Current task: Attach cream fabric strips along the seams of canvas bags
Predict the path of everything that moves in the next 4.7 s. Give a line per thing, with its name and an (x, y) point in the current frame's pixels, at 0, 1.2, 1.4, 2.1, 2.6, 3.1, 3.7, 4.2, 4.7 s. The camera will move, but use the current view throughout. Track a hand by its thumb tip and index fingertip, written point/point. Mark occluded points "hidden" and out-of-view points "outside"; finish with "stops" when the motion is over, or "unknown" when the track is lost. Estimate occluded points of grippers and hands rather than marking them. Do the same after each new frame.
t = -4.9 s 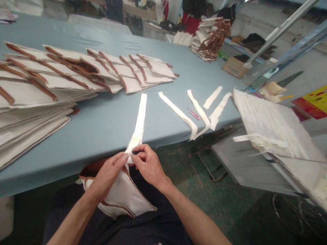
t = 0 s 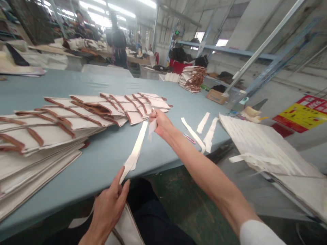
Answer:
cream canvas bag with brown trim: (125, 228) outside outside outside outside outside outside outside outside
cream fabric strip: (152, 127) outside (87, 238) (85, 230) (93, 223) (79, 229) (101, 230) (102, 226) hidden
layered cream strips on backing tape: (135, 151) (133, 157) stops
left hand: (126, 182)/(125, 170) outside outside outside outside outside outside outside outside
right hand: (149, 105)/(151, 112) (98, 212)/(89, 215) (97, 216)/(78, 231) (109, 227)/(89, 230) (109, 230)/(91, 234) (117, 212)/(92, 230) (115, 214)/(91, 233) (122, 244)/(88, 230) (121, 219)/(110, 214)

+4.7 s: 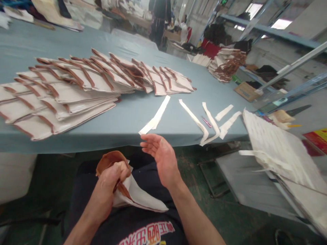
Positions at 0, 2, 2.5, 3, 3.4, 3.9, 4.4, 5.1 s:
cream canvas bag with brown trim: (130, 189) hidden hidden (120, 189) (128, 203) (122, 203) (122, 193) (117, 193)
cream fabric strip: hidden (125, 168) (123, 171) (137, 163) (127, 184) (122, 179) (113, 172) (98, 174)
right hand: (158, 137)/(145, 138) (136, 167)/(135, 165) (121, 174)/(122, 169) (135, 165)/(128, 168) (130, 185)/(133, 199) (120, 189)/(130, 214) (151, 167)/(148, 172) (127, 174)/(116, 170)

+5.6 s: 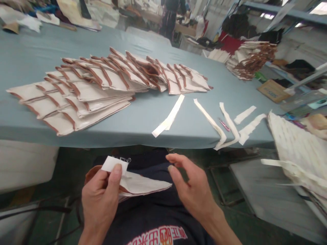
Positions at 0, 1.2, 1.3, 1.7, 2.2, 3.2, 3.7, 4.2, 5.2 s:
cream canvas bag with brown trim: (132, 184) (124, 200) (124, 200) (126, 194) (142, 186) (137, 186) (136, 187) (135, 184) (125, 174)
cream fabric strip: (114, 165) (134, 186) (134, 186) (145, 173) (155, 179) (147, 167) (145, 167) (142, 167) (140, 168)
left hand: (119, 166)/(117, 187) (119, 198)/(120, 216) (124, 217)/(123, 217) (127, 194)/(126, 207) (143, 176)/(144, 184) (142, 167)/(145, 176) unknown
right hand: (173, 166)/(167, 158) (131, 177)/(134, 186) (130, 180)/(132, 188) (143, 165)/(144, 174) (154, 173)/(151, 179) (145, 162)/(145, 167) (142, 160)/(142, 164) (138, 161)/(140, 165) (134, 167)/(140, 165)

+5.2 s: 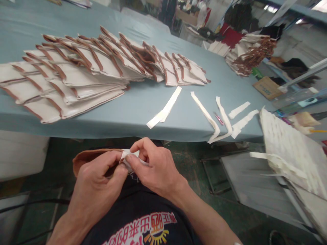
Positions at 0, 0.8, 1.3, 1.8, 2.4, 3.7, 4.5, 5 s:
cream canvas bag with brown trim: (115, 163) (126, 177) (131, 182) (135, 191) (135, 197) (144, 192) (144, 193) (148, 187)
cream fabric strip: (131, 158) (138, 179) (143, 184) (133, 219) (132, 216) (141, 210) (139, 210) (146, 204)
left hand: (123, 163)/(127, 172) (132, 165)/(127, 180) (125, 176)/(124, 186) (117, 184)/(112, 194) (118, 178)/(119, 194) (117, 179)/(125, 174) unknown
right hand: (125, 157)/(131, 155) (123, 177)/(129, 163) (118, 184)/(118, 157) (109, 186)/(135, 179) (129, 178)/(131, 180) (135, 179)/(136, 178) (138, 180)/(137, 182) (141, 174)/(144, 176)

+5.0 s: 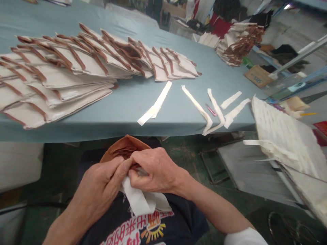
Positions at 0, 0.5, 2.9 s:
cream canvas bag with brown trim: (139, 182) (142, 185) (143, 190)
cream fabric strip: (137, 199) (134, 213) hidden
right hand: (131, 171)/(135, 172) (120, 175)/(141, 175) unknown

